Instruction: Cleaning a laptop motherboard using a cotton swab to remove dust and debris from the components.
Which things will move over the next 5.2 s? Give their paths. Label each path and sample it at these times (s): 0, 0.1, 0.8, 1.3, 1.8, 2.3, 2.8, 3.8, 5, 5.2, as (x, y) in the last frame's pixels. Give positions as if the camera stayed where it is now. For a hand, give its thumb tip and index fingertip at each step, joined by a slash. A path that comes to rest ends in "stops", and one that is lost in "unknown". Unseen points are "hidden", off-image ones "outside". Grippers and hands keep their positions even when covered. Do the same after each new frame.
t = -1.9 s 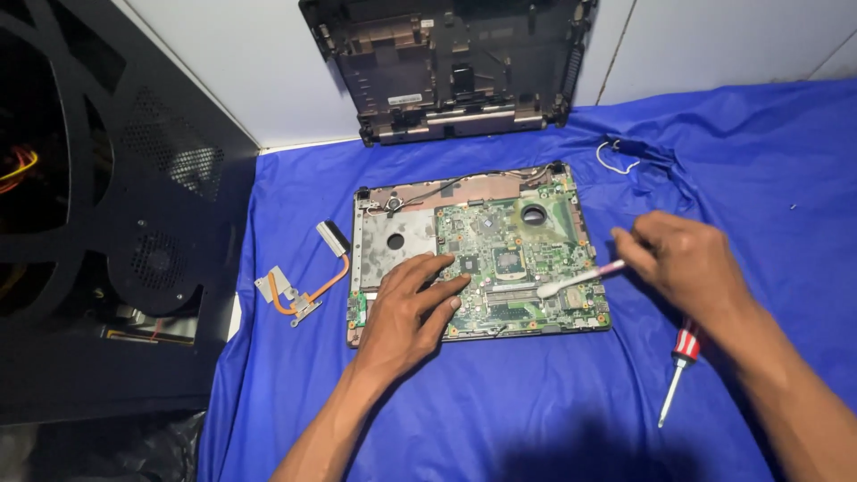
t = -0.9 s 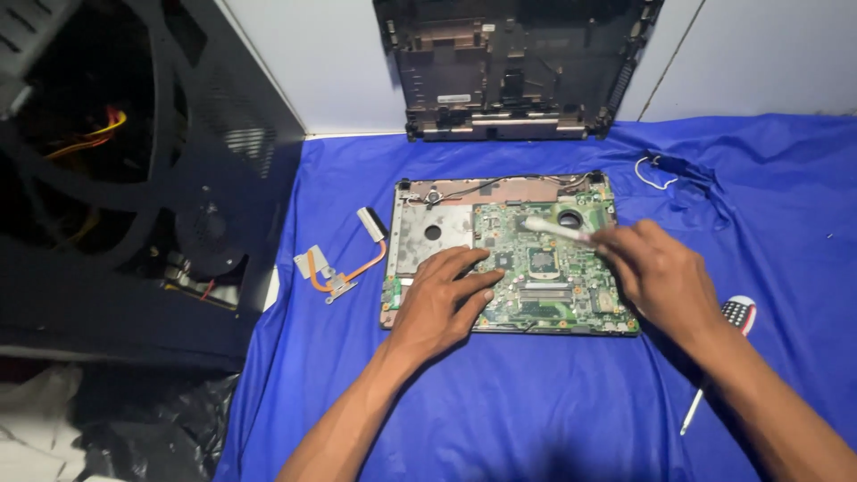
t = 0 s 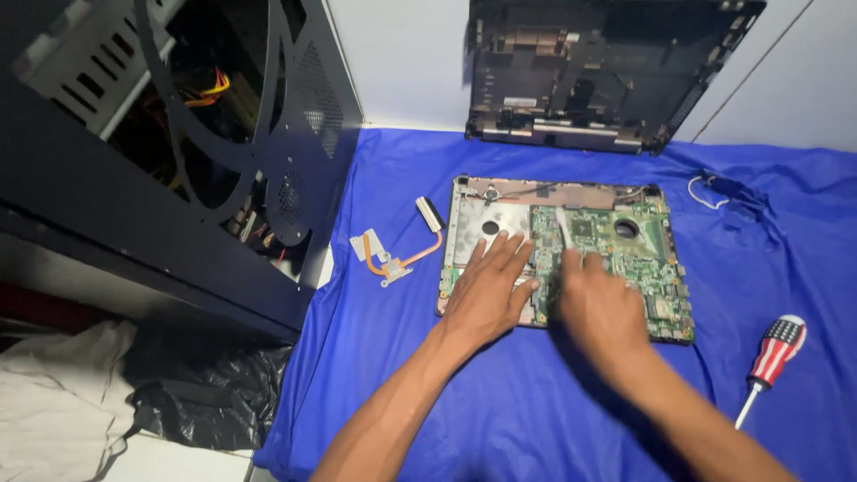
white and pink toothbrush: (568, 241) (568, 235) (545, 247) (578, 232) (580, 229) (589, 218) (613, 227) (613, 285) (655, 271) (650, 268)
right hand: (577, 283)/(574, 271) (579, 274)/(574, 264) (554, 289)/(550, 272) (593, 270)/(587, 255) (593, 264)/(598, 251) (608, 251)/(608, 239) (641, 233)/(622, 224) (633, 286)/(623, 286) (674, 272)/(674, 272) (665, 268)/(670, 268)

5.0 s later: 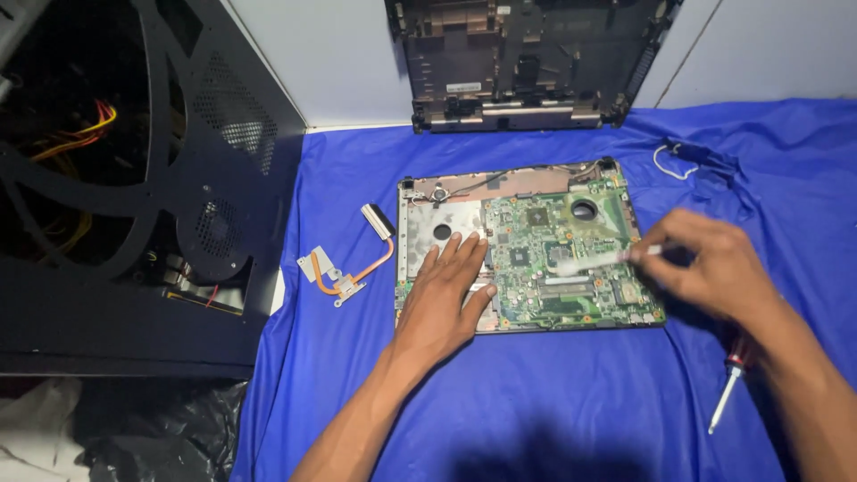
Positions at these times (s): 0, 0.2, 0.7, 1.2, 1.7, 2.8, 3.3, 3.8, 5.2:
white and pink toothbrush: (619, 257) (613, 254) (643, 244) (643, 250) (645, 263) (623, 275) (578, 268) (559, 266) (501, 266)
right hand: (638, 256)/(638, 256) (629, 253)/(634, 252) (660, 247)/(669, 243) (665, 251)/(668, 247) (665, 261)/(666, 257) (640, 274)/(643, 267) (591, 271)/(606, 269) (576, 274)/(579, 269) (503, 305)/(509, 283)

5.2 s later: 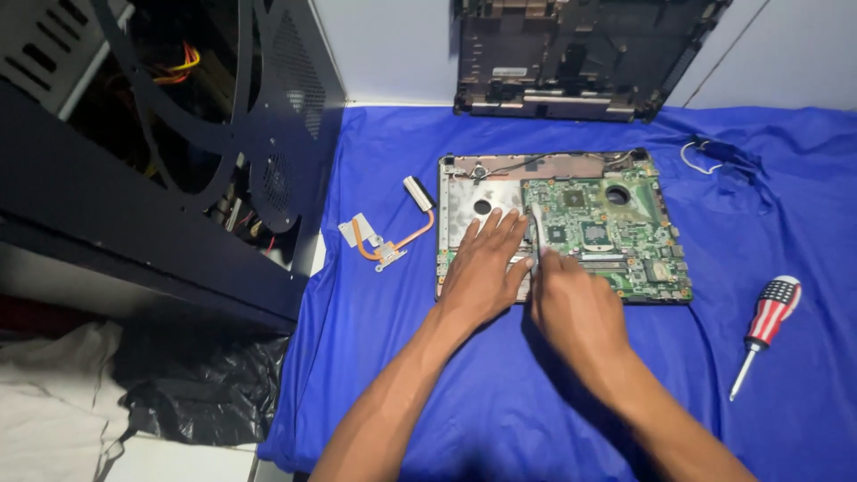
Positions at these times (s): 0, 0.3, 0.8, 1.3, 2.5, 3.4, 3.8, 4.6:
white and pink toothbrush: (542, 244) (543, 267) (551, 259) (605, 192) (673, 181) (723, 220) (693, 220) (678, 215)
opened laptop with exposed motherboard: (558, 225) (558, 225) (558, 225) (558, 225) (558, 225) (590, 262) (583, 258) (595, 246)
left hand: (532, 260)/(526, 219) (532, 261)/(525, 219) (534, 259)/(526, 216) (530, 260)/(525, 220) (487, 225)/(486, 209) (473, 279)/(453, 283) (471, 249)/(449, 248) (557, 362)/(493, 285)
right hand: (544, 280)/(548, 260) (553, 323)/(554, 288) (568, 298)/(561, 281) (620, 216)/(611, 197) (693, 208)/(700, 200) (723, 240)/(746, 238) (688, 243)/(708, 215) (682, 251)/(666, 243)

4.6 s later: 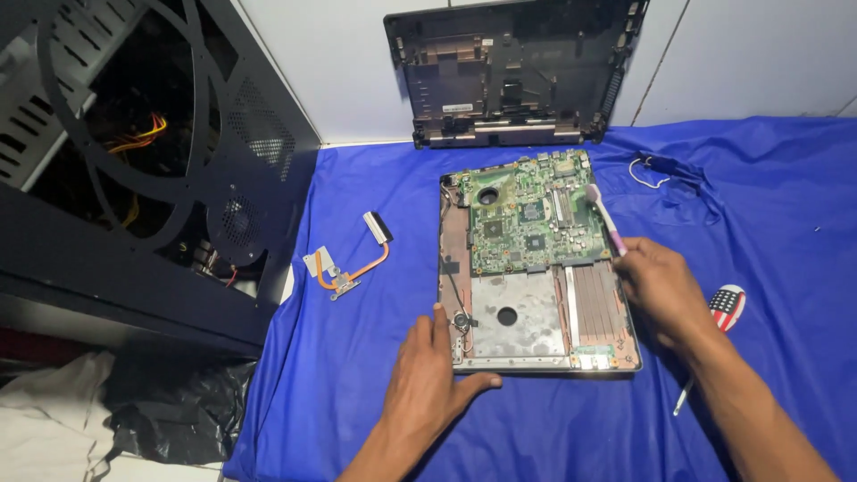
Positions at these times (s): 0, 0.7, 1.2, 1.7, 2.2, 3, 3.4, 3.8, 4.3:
white and pink toothbrush: (612, 230) (611, 240) (620, 238) (594, 278) (603, 306) (614, 313) (625, 307) (636, 274) (621, 258)
opened laptop with exposed motherboard: (528, 264) (524, 256) (511, 247) stops
left hand: (502, 379)/(440, 305) (498, 364)/(439, 307) (522, 382)/(456, 292) (553, 356)/(509, 262) (548, 351)/(507, 259) (551, 351)/(508, 260) (547, 354)/(511, 268) (442, 242)/(443, 223) (436, 241)/(429, 219)
right hand: (618, 265)/(604, 258) (620, 262)/(601, 266) (634, 252)/(626, 235) (606, 274)/(616, 271) (619, 277)/(636, 288) (624, 278)/(645, 294) (637, 273)/(658, 288) (658, 243)/(679, 259) (642, 232)/(665, 260)

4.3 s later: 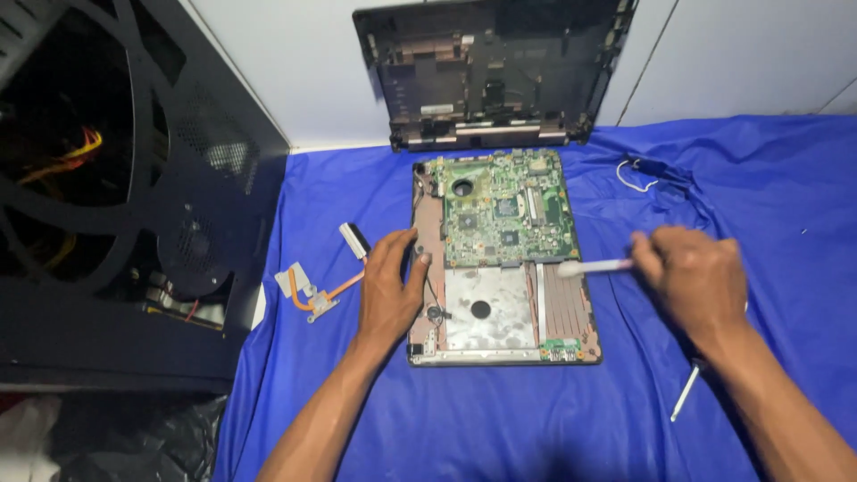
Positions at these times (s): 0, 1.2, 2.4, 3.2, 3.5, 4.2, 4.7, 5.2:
white and pink toothbrush: (616, 265) (593, 310) (637, 308) (508, 335) (470, 335) (461, 331) (499, 254) (495, 228)
left hand: (423, 255)/(415, 231) (423, 255)/(412, 229) (423, 255)/(413, 228) (409, 256)/(412, 229) (415, 265)/(407, 235) (409, 274)/(413, 266) stops
right hand: (637, 238)/(661, 267) (603, 280)/(640, 294) (666, 278)/(698, 299) (531, 346)/(520, 327) (489, 345)/(482, 328) (479, 343)/(474, 326) (524, 260)/(514, 250) (521, 238)/(507, 223)

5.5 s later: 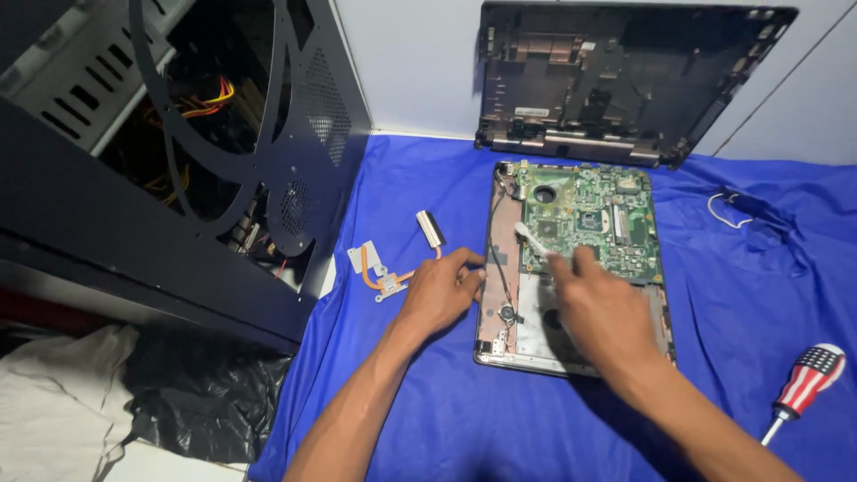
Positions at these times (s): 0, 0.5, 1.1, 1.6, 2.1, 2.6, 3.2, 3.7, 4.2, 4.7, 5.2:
white and pink toothbrush: (541, 250) (529, 250) (616, 226) (603, 241) (639, 239) (610, 199) (642, 209) (676, 229) (623, 363) (721, 291) (655, 296)
opened laptop with exposed motherboard: (573, 264) (573, 264) (573, 264) (573, 264) (573, 264) (573, 264) (573, 264) (576, 276) (572, 298) (596, 296) (596, 296)
left hand: (479, 275)/(484, 264) (478, 274)/(484, 265) (481, 274)/(483, 265) (482, 273)/(486, 264) (481, 274)/(485, 265) (482, 276)/(487, 265) (482, 273)/(485, 264) (491, 277)/(485, 271) (556, 229)/(531, 215) (591, 281)/(587, 245) (562, 366)/(551, 309)
right hand: (571, 288)/(554, 265) (539, 291)/(536, 269) (639, 236)/(629, 224) (622, 252)/(612, 239) (664, 252)/(650, 237) (621, 234)/(616, 225) (654, 236)/(657, 236) (657, 257)/(667, 267) (606, 391)/(605, 383) (753, 317)/(737, 293) (672, 294)/(668, 295)

